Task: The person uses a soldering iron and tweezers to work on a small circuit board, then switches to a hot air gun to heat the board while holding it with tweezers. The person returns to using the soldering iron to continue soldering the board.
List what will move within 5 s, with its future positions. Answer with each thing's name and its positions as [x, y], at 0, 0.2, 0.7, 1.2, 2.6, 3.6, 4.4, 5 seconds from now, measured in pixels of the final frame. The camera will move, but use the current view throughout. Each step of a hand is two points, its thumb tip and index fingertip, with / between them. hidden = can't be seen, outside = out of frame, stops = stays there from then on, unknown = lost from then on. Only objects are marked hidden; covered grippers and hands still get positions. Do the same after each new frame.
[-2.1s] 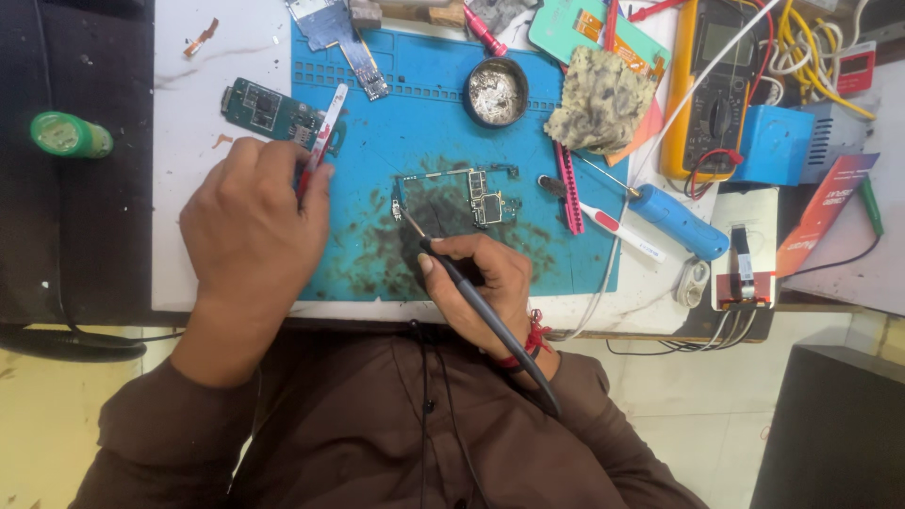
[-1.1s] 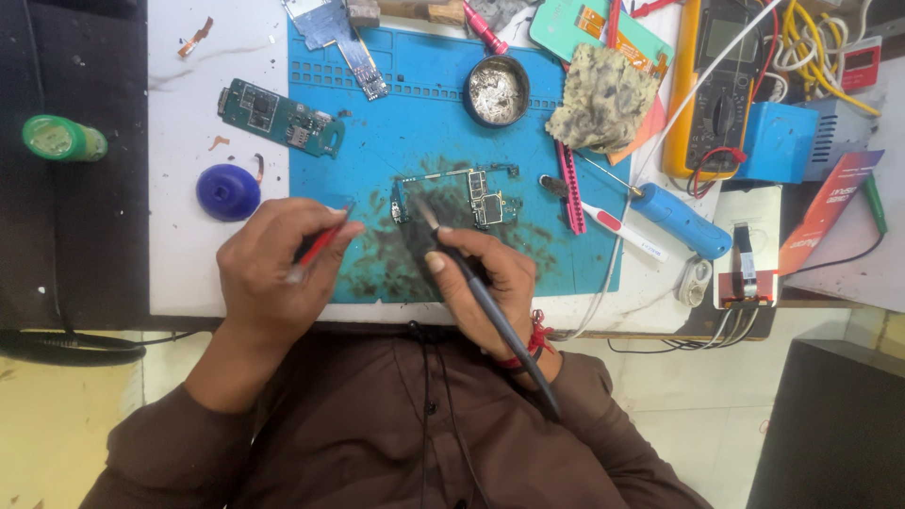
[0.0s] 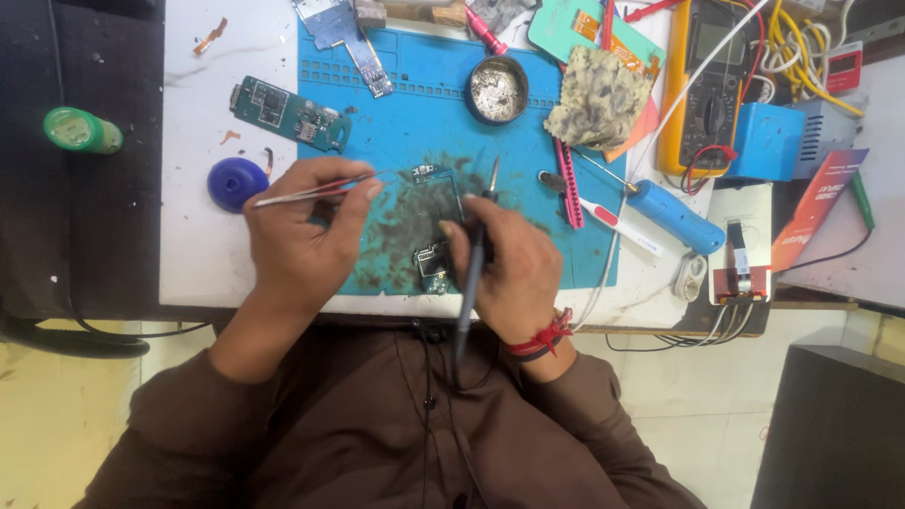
grey soldering iron: [475, 264] [525, 251] [494, 265] stops
red-handled metal tweezers: [325, 189] [348, 172] [366, 183] stops
left hand: [373, 182]/[360, 171] [395, 170]/[388, 160] [407, 176]/[399, 168] stops
right hand: [451, 225]/[474, 196] [499, 213]/[520, 174] [451, 222]/[463, 213] [451, 222]/[461, 213] [456, 222]/[465, 214] [455, 219]/[464, 210] stops

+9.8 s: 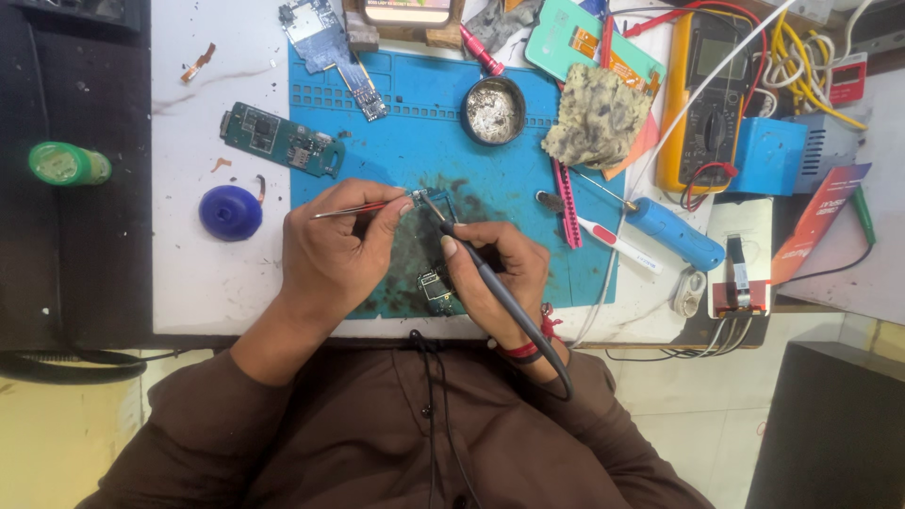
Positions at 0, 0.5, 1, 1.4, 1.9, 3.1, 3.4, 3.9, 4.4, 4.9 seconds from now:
grey soldering iron: [493, 283] [493, 282] [495, 287] [496, 285] [496, 284] [532, 235] [537, 218] [538, 217] [541, 219] [541, 228]
right hand: [452, 240]/[462, 231] [451, 241]/[460, 232] [451, 245]/[459, 236] [452, 243]/[460, 235] [454, 243]/[460, 235] [478, 223]/[477, 213] [483, 213]/[480, 205] [481, 212]/[479, 204] [484, 212]/[482, 205] [492, 211]/[494, 203]

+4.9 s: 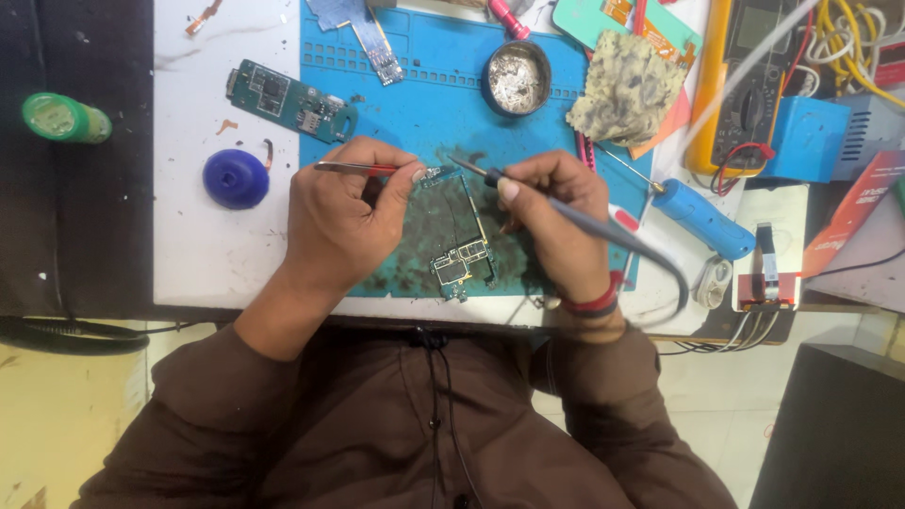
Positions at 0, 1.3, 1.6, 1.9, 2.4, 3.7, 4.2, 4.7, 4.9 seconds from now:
grey soldering iron: [559, 208] [517, 265] [519, 265] [515, 266] [505, 272] [515, 266] [513, 266] [525, 261] [540, 266]
right hand: [507, 187]/[509, 179] [471, 224]/[478, 213] [471, 222]/[481, 212] [470, 222]/[477, 214] [462, 223]/[475, 218] [468, 221]/[477, 213] [467, 221]/[476, 212] [485, 216]/[498, 205] [501, 219]/[512, 212]

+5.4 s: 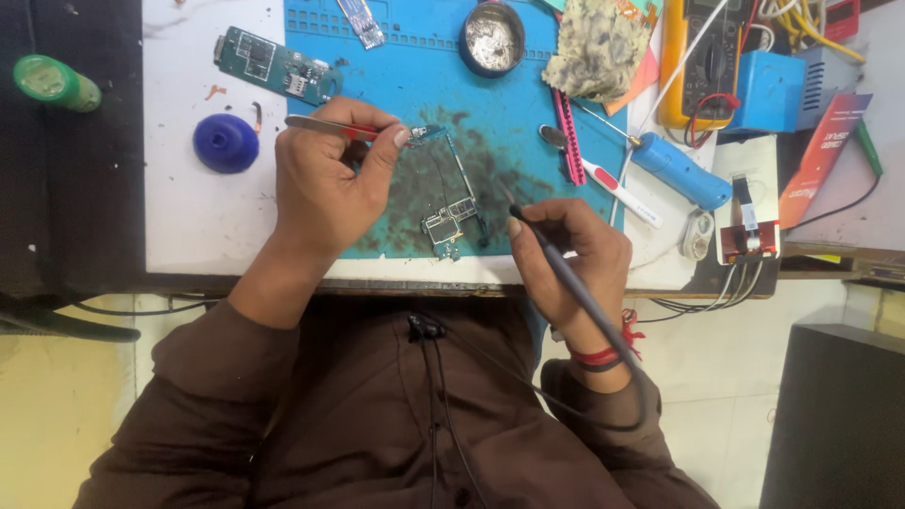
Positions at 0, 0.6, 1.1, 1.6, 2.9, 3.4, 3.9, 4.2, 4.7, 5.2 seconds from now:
grey soldering iron: [561, 269] [492, 263] [480, 256] [442, 221] [470, 239] [494, 254] [483, 226] [501, 268] stops
red-handled metal tweezers: [349, 131] [325, 132] [304, 149] [292, 224] [321, 195] [353, 210] [351, 198] [360, 186] stops
C-shaped phone circuit board: [450, 222] [449, 228] [443, 171] [422, 124] [421, 108] [432, 131] [425, 83] stops
left hand: [402, 127]/[390, 132] [382, 121]/[373, 125] [364, 137]/[355, 135] [342, 209]/[332, 202] [376, 187]/[365, 177] [404, 197]/[393, 189] [396, 188]/[386, 178] [405, 180]/[395, 174] [410, 182]/[400, 182] [410, 182]/[398, 182]
right hand: [515, 229]/[526, 222] [439, 267]/[487, 198] [445, 227]/[470, 182] [423, 183]/[419, 154] [431, 203]/[446, 157] [465, 229]/[473, 191] [439, 202]/[463, 152] [461, 227]/[471, 214] [455, 231]/[466, 226] [455, 229]/[465, 224]

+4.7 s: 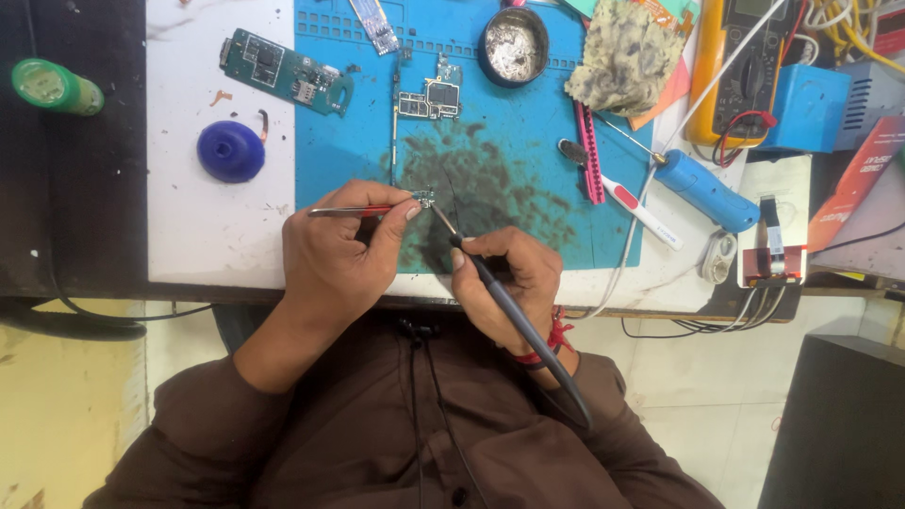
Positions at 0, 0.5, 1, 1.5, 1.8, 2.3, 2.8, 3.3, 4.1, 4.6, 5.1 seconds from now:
red-handled metal tweezers: [365, 211] [365, 212] [365, 214] [365, 211] [366, 211] [365, 211] [365, 211] [365, 209] [260, 376] [179, 367] [264, 285]
left hand: [413, 204]/[402, 202] [413, 203]/[401, 203] [415, 204]/[402, 204] [414, 203]/[402, 202] [414, 203]/[403, 202] [414, 201]/[401, 201] [414, 202]/[402, 202] [412, 202]/[399, 201] [285, 391]/[310, 411] [217, 372]/[248, 367] [290, 312]/[301, 290]

